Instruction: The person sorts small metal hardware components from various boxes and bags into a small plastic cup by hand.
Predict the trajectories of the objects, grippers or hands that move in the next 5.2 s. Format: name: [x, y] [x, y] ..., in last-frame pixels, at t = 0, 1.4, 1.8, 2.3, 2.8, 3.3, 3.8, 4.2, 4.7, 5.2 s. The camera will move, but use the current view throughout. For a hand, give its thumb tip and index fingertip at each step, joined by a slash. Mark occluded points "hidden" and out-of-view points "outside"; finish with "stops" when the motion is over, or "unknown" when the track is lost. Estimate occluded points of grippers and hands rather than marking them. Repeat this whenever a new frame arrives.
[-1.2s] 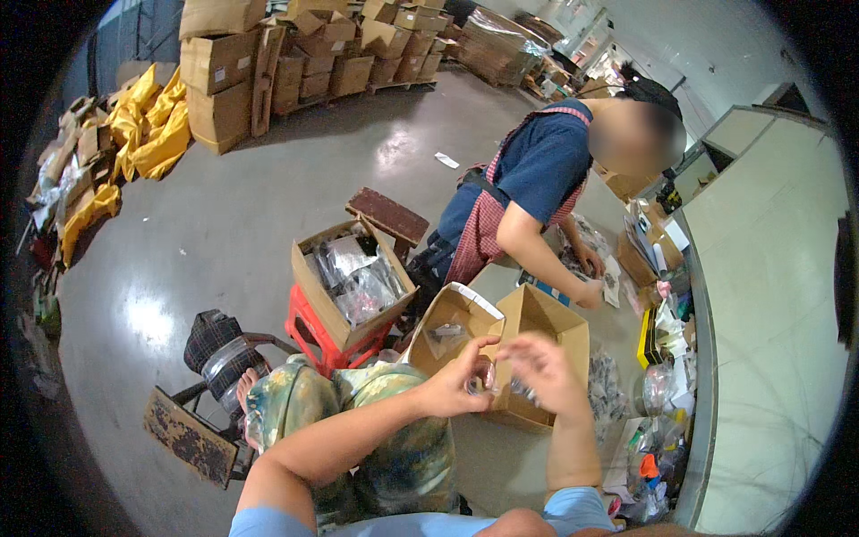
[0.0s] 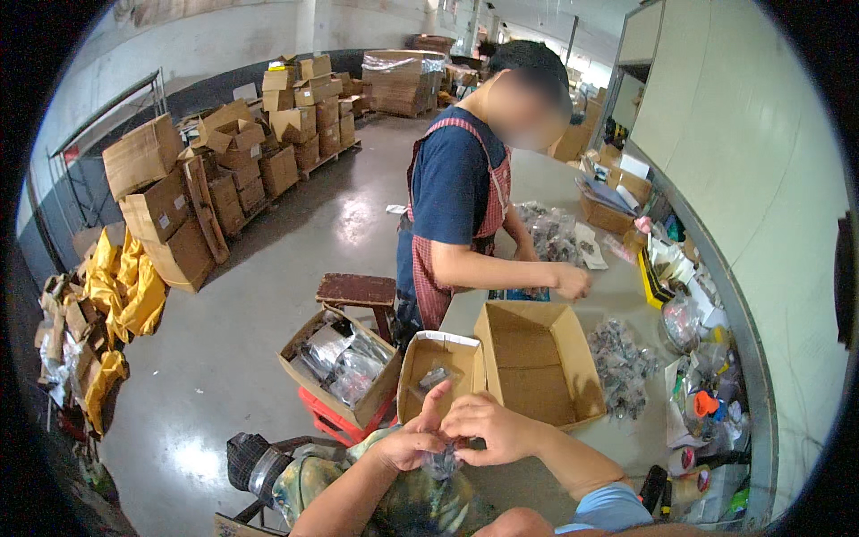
small clear bag of metal parts: [442, 460] [464, 430] [463, 443] [464, 429] hidden hidden hidden hidden hidden hidden
left hand: [441, 448]/[447, 381] [450, 416]/[447, 422] [461, 429]/[458, 430] [450, 415]/[451, 417] [460, 427]/[456, 420] [465, 434]/[464, 422] [467, 473]/[450, 455] [470, 474]/[464, 447] [475, 473]/[462, 452] [475, 447]/[470, 422]
right hand: [459, 453]/[451, 439] [485, 437]/[491, 429] [468, 438]/[470, 430] [487, 435]/[492, 432] [628, 366]/[631, 371] [486, 440]/[506, 432] [487, 444]/[507, 439] [470, 398]/[482, 383] [436, 389]/[433, 370] [591, 391]/[607, 383]

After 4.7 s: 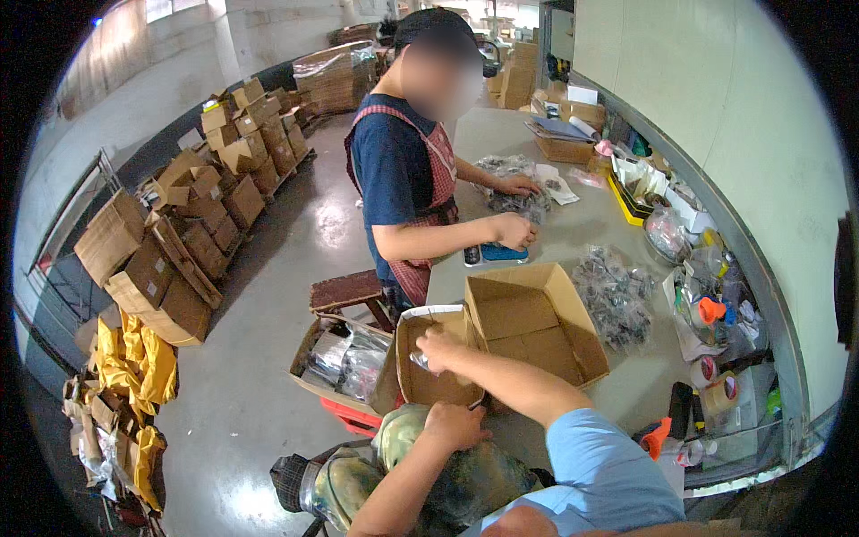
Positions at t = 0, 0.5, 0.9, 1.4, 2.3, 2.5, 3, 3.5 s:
small white-rimmed cardboard tray: [438, 357] [433, 359] [445, 356] [333, 366] [237, 507] [255, 417] [320, 355] [222, 388]
large open brown cardboard box: [534, 326] [534, 326] [535, 333] [518, 348] [521, 353] [513, 359] [497, 361] [496, 358]
left hand: [491, 435]/[474, 418] [481, 410]/[470, 387] [423, 389]/[418, 388] [322, 413]/[323, 415] [282, 535]/[280, 532] [275, 466]/[273, 461] [326, 381]/[310, 388] [208, 363]/[233, 298]
right hand: [435, 364]/[428, 348] [587, 326]/[602, 314] [597, 353]/[600, 338] [585, 352]/[589, 327] [495, 421]/[508, 406] [495, 424]/[508, 409] [504, 428]/[519, 414] [500, 429]/[520, 414]

